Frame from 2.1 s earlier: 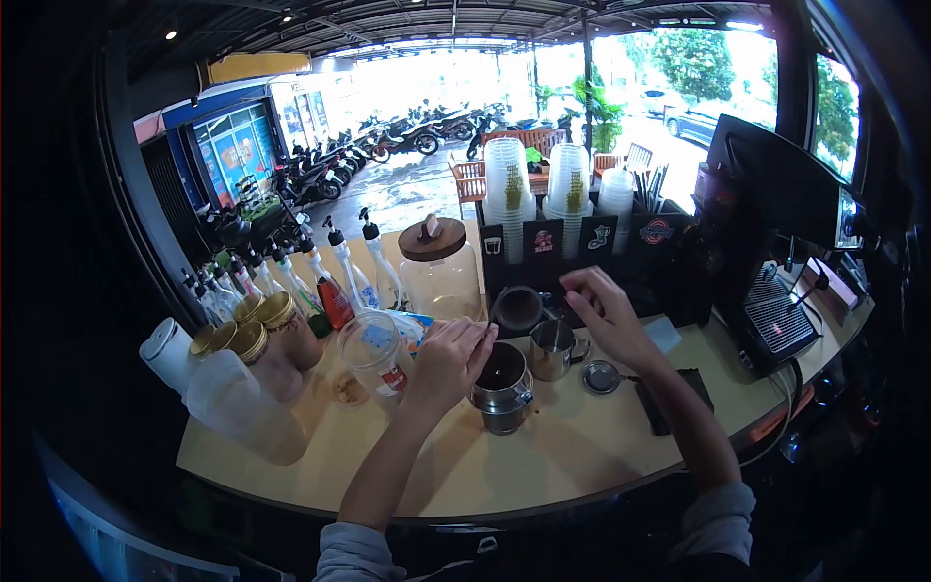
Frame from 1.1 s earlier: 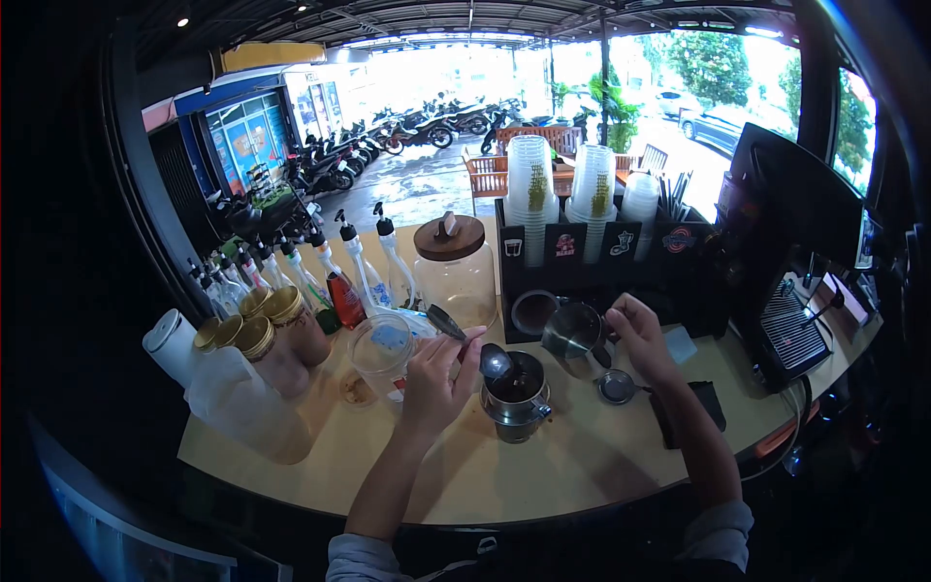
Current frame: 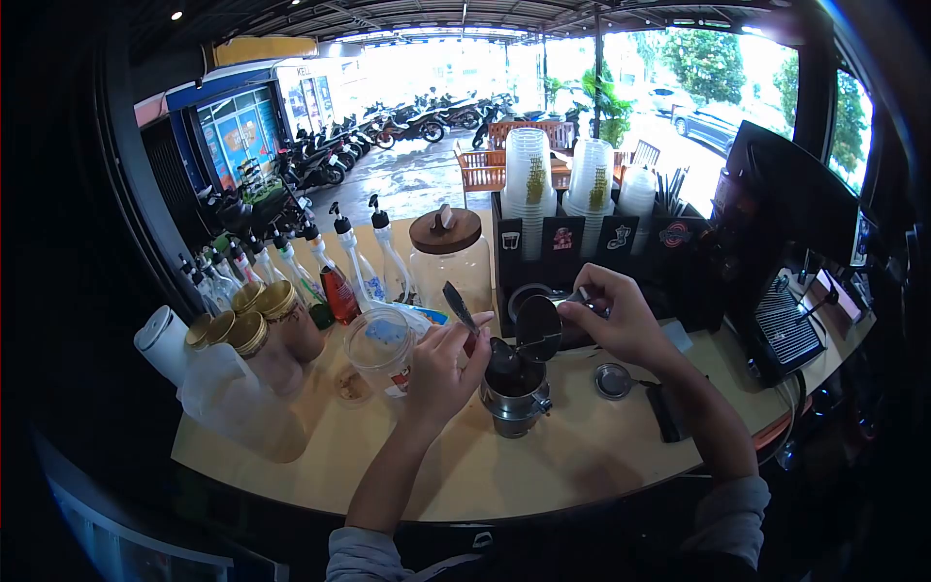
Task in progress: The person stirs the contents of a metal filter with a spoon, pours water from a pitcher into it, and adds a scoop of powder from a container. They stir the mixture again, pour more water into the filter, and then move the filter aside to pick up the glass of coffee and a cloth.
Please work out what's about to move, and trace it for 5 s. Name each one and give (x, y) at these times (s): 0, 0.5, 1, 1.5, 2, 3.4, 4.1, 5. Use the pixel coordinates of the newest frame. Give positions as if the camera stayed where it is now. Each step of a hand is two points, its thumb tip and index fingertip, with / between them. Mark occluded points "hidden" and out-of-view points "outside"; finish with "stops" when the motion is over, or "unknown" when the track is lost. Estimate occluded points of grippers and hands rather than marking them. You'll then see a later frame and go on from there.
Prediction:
metal spoon: (474, 327) (470, 331) (458, 334) (459, 338) (455, 342) (466, 355) (570, 363) (564, 351)
steel pitcher: (554, 326) (556, 326) (546, 319) (565, 315) (569, 319) (563, 358) (568, 369) (568, 369)
metal coffee filter: (515, 386) (515, 386) (515, 386) (515, 386) (515, 386) (515, 386) (516, 379) (511, 366)
left hand: (485, 332)/(486, 312) (479, 334)/(481, 313) (467, 335)/(469, 314) (470, 337)/(471, 317) (466, 339)/(468, 319) (474, 349)/(479, 339) (523, 371)/(505, 327) (527, 397)/(510, 332)
right hand: (561, 302)/(580, 302) (564, 303)/(584, 302) (557, 294)/(578, 293) (576, 289)/(600, 290) (580, 293)/(606, 293) (583, 339)/(589, 346) (551, 356)/(543, 340) (590, 338)/(575, 343)

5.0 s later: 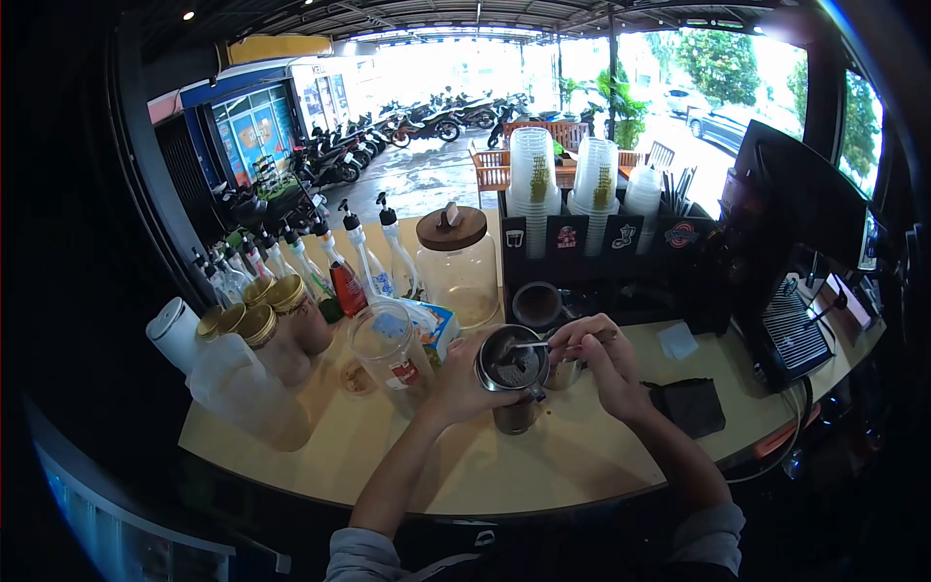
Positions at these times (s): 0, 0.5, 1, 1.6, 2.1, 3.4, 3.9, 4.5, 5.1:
metal spoon: (550, 343) (557, 351) (556, 332) (530, 319) (544, 323) (580, 422) stops
steel pitcher: (563, 367) (563, 367) (563, 367) (563, 367) (563, 367) (563, 367) (566, 358) (570, 362) (565, 299)
right hand: (585, 334)/(570, 339) (589, 322)/(569, 328) (572, 297)/(561, 304) (536, 290)/(530, 301) (558, 287)/(551, 286) (597, 429)/(600, 422) (597, 341)/(599, 329) (594, 329)/(598, 345) (579, 250)/(607, 269)

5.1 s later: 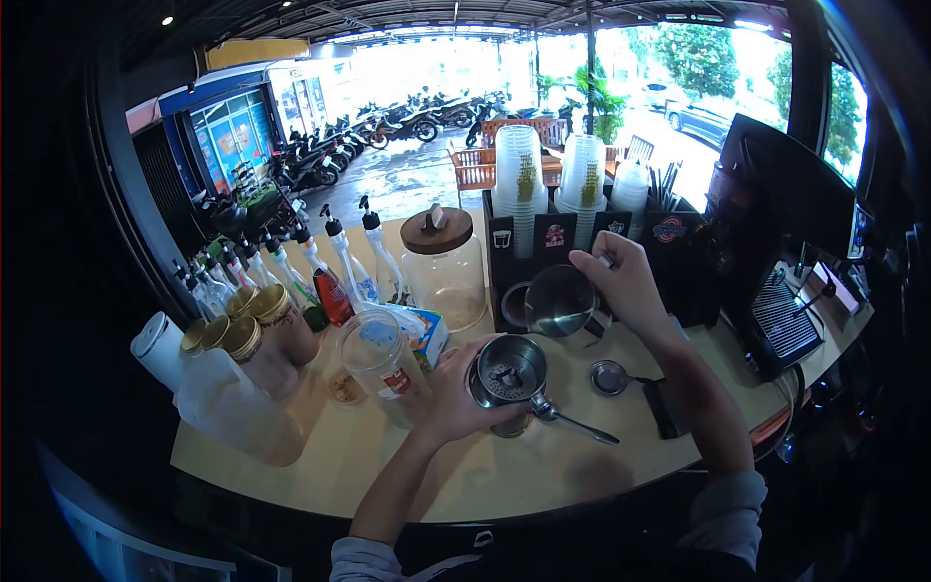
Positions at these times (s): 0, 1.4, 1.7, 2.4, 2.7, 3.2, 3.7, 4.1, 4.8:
steel pitcher: (566, 304) (539, 301) (536, 306) (542, 301) (544, 292) (570, 298) (565, 342) (560, 353) (558, 354)
metal coffee filter: (509, 372) (514, 371) (513, 369) (504, 362) (502, 361) (498, 349) (496, 345) (497, 346) (596, 349)
left hand: (525, 403)/(502, 334) (529, 404)/(504, 332) (527, 401)/(500, 330) (519, 391)/(495, 323) (519, 391)/(494, 323) (514, 379)/(486, 317) (519, 373)/(484, 314) (519, 373)/(483, 316) (620, 380)/(585, 318)
right hand: (572, 250)/(601, 268) (540, 255)/(577, 256) (538, 258)/(574, 259) (546, 249)/(585, 255) (549, 241)/(583, 248) (579, 243)/(599, 262) (583, 303)/(591, 322) (579, 321)/(583, 338) (645, 350)/(649, 351)

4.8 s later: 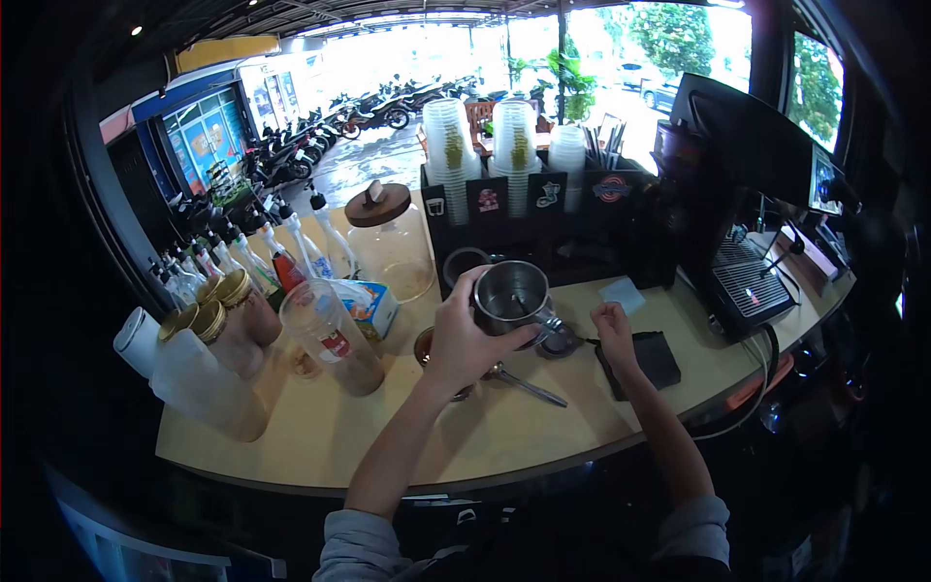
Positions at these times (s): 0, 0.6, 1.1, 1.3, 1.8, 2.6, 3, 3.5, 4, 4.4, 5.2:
metal coffee filter: (511, 298) (572, 320) (564, 328) stops
glass mug of coffee: (432, 356) (432, 356) (432, 356) (432, 356) (432, 356) (443, 360) (426, 354) (388, 369) (366, 390) (359, 393) (361, 385)
dark folded cloth: (644, 362) (644, 362) (644, 362) (644, 362) (644, 362) (644, 362) (650, 357) (542, 387) (482, 397) (442, 379) (433, 414)
left hand: (536, 327)/(497, 267) (590, 339)/(558, 300) (578, 344)/(549, 305) (574, 346)/(539, 300) (485, 372)/(458, 330) (473, 370)/(438, 340) (455, 365)/(423, 335) (420, 380)/(385, 344) (397, 401)/(362, 367) (393, 407)/(356, 371) (393, 400)/(358, 364)
right hand: (590, 309)/(595, 310) (620, 361)/(626, 337) (620, 362)/(627, 339) (620, 363)/(627, 340) (615, 351)/(620, 341) (578, 378)/(588, 349) (648, 364)/(660, 347) (558, 386)/(567, 362) (482, 416)/(474, 391) (409, 412)/(411, 377) (424, 441)/(412, 408)

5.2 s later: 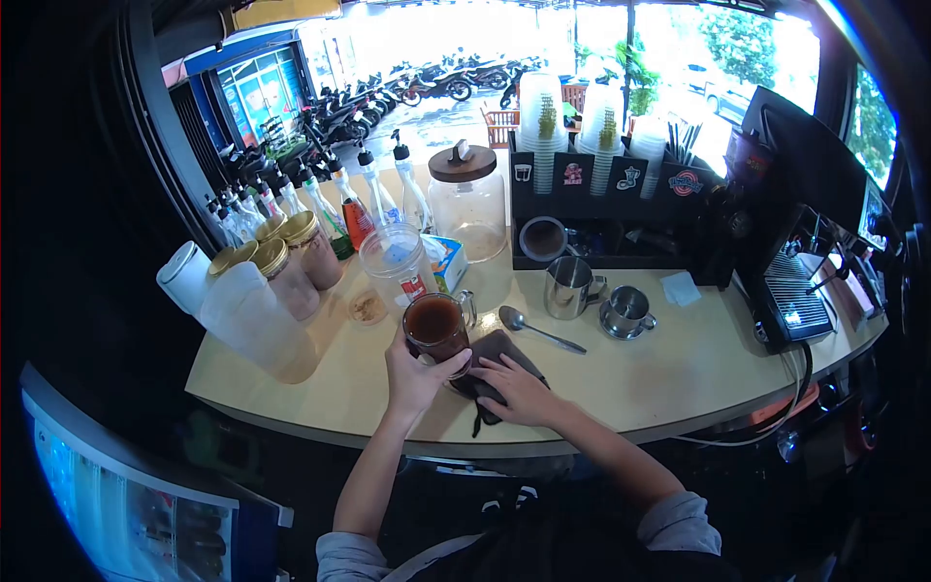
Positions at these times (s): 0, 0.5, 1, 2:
glass mug of coffee: (438, 332) (480, 338) (478, 342) (607, 368)
dark folded cloth: (495, 374) (509, 385) (508, 387) (512, 379)
left hand: (469, 351)/(437, 311) (505, 354)/(477, 318) (501, 362)/(478, 325) (620, 396)/(606, 344)
right hand: (483, 398)/(475, 364) (514, 405)/(522, 372) (515, 406)/(522, 374) (639, 395)/(648, 366)

